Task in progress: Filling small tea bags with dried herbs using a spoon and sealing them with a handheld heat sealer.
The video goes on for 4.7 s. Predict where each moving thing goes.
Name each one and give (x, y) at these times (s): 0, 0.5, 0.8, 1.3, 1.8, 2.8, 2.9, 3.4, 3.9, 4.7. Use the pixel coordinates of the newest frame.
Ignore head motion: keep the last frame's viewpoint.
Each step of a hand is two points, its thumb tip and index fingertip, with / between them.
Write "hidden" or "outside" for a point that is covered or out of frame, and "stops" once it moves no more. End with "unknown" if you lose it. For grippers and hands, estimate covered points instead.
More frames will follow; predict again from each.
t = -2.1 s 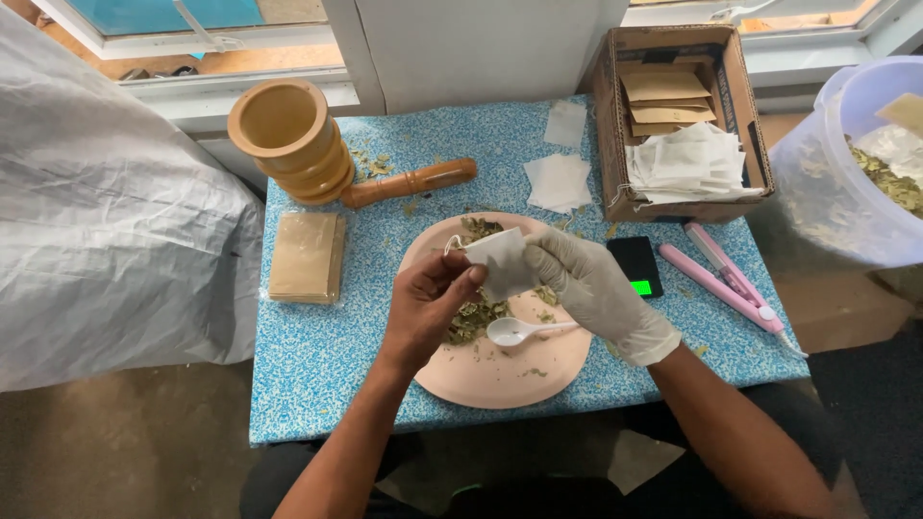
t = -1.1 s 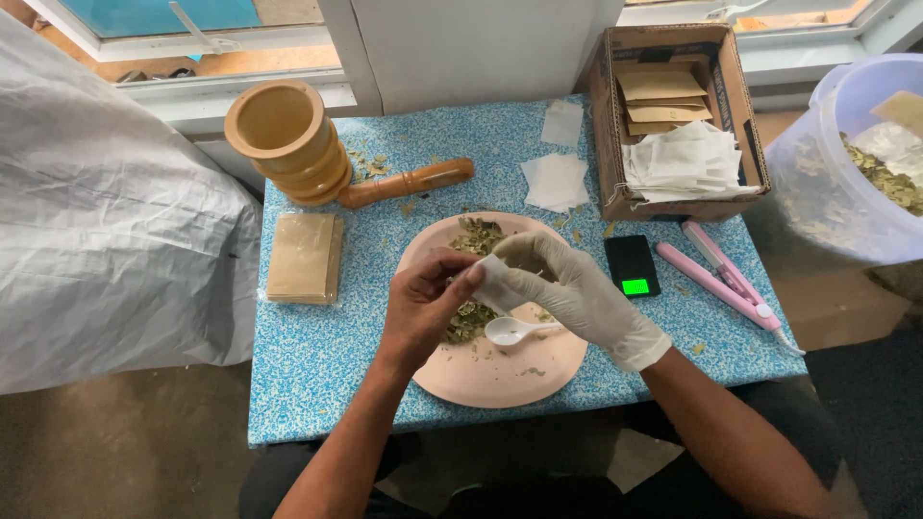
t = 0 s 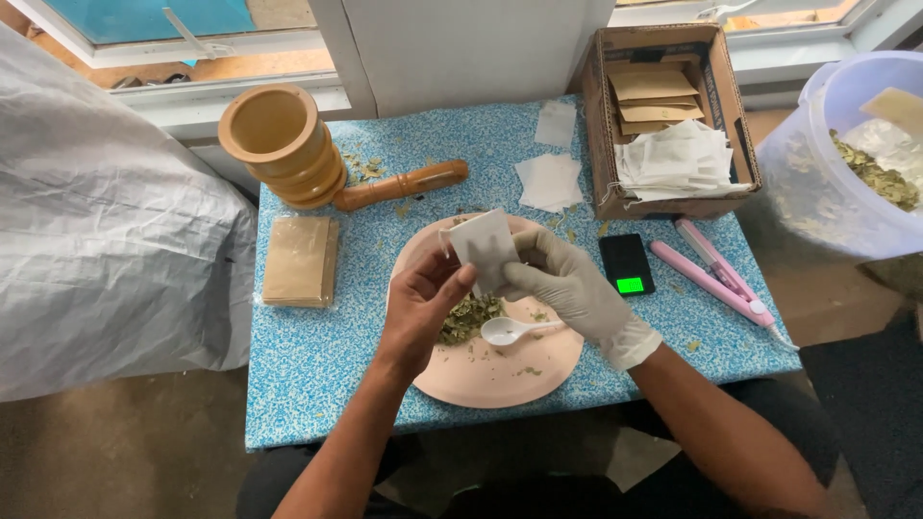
white filled tea bag with string: (485, 248) (488, 270) (487, 261) (505, 270) (490, 270) (485, 265) (481, 263) (505, 327) (571, 288) (623, 259)
left hand: (475, 272)/(472, 242) (493, 285)/(485, 267) (480, 274)/(483, 255) (495, 287)/(496, 251) (467, 267)/(469, 260) (490, 283)/(487, 267) (479, 274)/(481, 260) (497, 318)/(479, 237) (501, 318)/(481, 233) (452, 275)/(432, 210)
right hand: (495, 268)/(491, 250) (496, 270)/(515, 242) (525, 247)/(521, 204) (503, 272)/(513, 262) (526, 252)/(502, 242) (516, 273)/(501, 246) (509, 278)/(493, 235) (519, 309)/(481, 287) (588, 281)/(567, 255) (666, 245)/(660, 210)

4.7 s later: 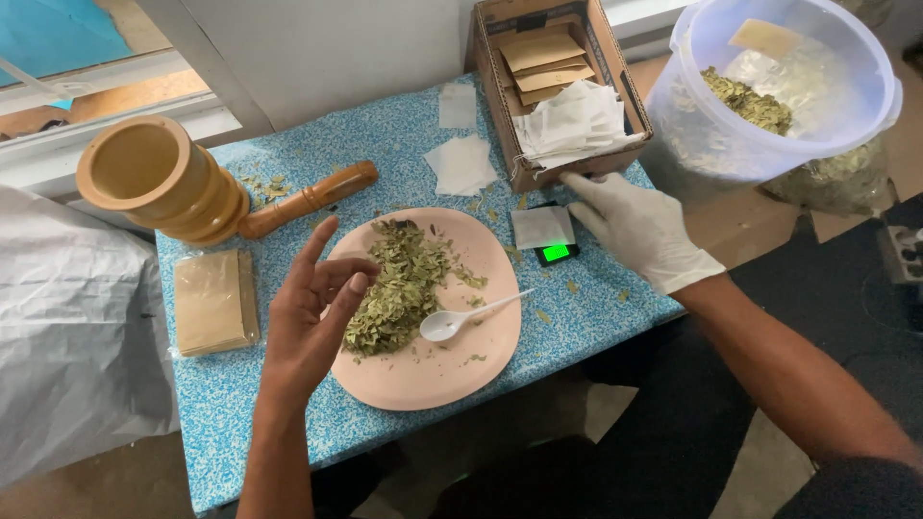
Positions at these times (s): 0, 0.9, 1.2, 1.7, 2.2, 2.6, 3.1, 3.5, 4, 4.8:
white filled tea bag with string: (542, 226) (542, 226) (536, 228) (556, 222) (558, 222) (558, 222) (552, 219) (551, 206) (439, 285) (396, 268)
left hand: (363, 282)/(329, 220) (356, 280)/(319, 218) (352, 279)/(317, 216) (355, 279)/(326, 219) (351, 278)/(323, 221) (350, 278)/(325, 223) (351, 280)/(327, 225) (393, 293)/(380, 238) (422, 312)/(450, 273) (392, 289)/(380, 237)
right hand: (576, 206)/(564, 173) (619, 227)/(623, 188) (556, 226)/(526, 227) (575, 220)/(558, 218) (613, 186)/(606, 183) (594, 224)/(595, 221) (566, 234)/(579, 215) (565, 212)/(548, 196) (444, 256)/(414, 243) (617, 240)/(642, 196)

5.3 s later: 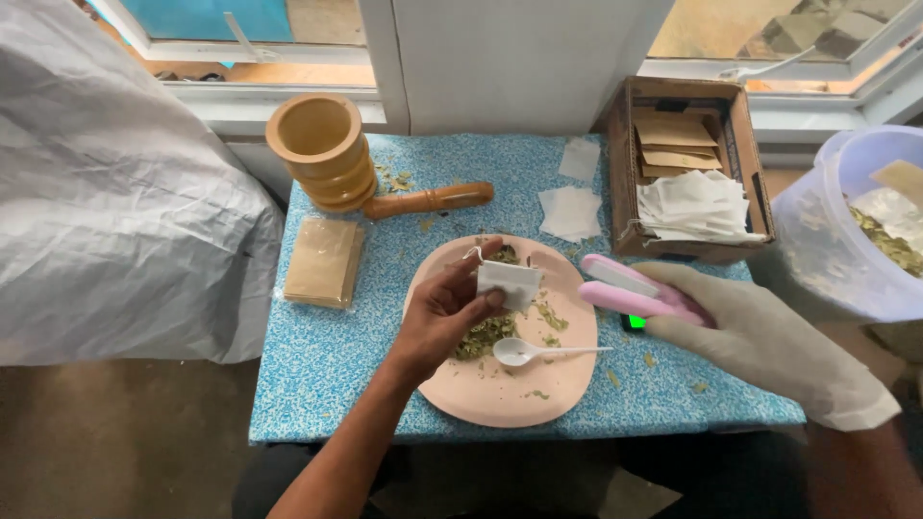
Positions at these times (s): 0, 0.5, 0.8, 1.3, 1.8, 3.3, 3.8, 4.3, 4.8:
pink handheld heat sealer: (656, 297) (563, 280) (568, 281) (572, 282) (574, 281) (557, 294) (554, 292) (534, 285) (530, 286)
left hand: (498, 302)/(494, 243) (499, 305)/(497, 256) (509, 304)/(513, 258) (514, 308)/(520, 274) (519, 309)/(524, 266) (506, 313)/(505, 277) (508, 312)/(508, 279) (508, 292)/(498, 266) (513, 289)/(494, 268)
right hand: (640, 320)/(620, 271) (559, 305)/(532, 258) (559, 309)/(531, 272) (558, 309)/(535, 274) (560, 306)/(534, 274) (556, 317)/(539, 274) (545, 315)/(529, 274) (528, 298)/(513, 260) (524, 302)/(511, 263)

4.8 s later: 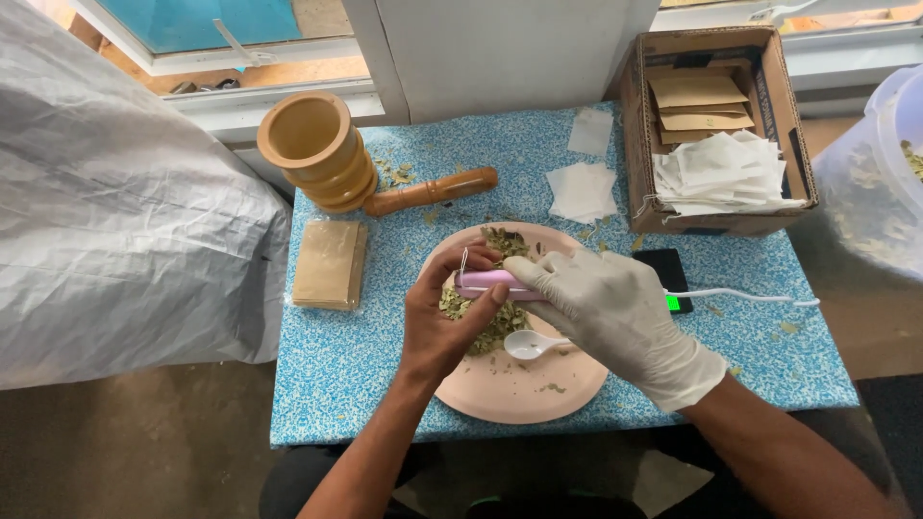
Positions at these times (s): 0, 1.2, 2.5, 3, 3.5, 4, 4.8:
pink handheld heat sealer: (522, 287) (528, 285) (556, 272) (550, 261) (552, 260) (557, 258) (561, 258)
left hand: (509, 288)/(489, 267) (487, 284)/(463, 225) (489, 289)/(498, 271) (499, 288)/(503, 267) (508, 295)/(508, 274) (514, 298)/(516, 274) (510, 298)/(504, 303)
right hand: (524, 299)/(508, 259) (525, 299)/(510, 256) (535, 291)/(521, 254) (546, 271)/(528, 264) (546, 268)/(528, 255) (552, 271)/(539, 248) (554, 272)/(542, 254)

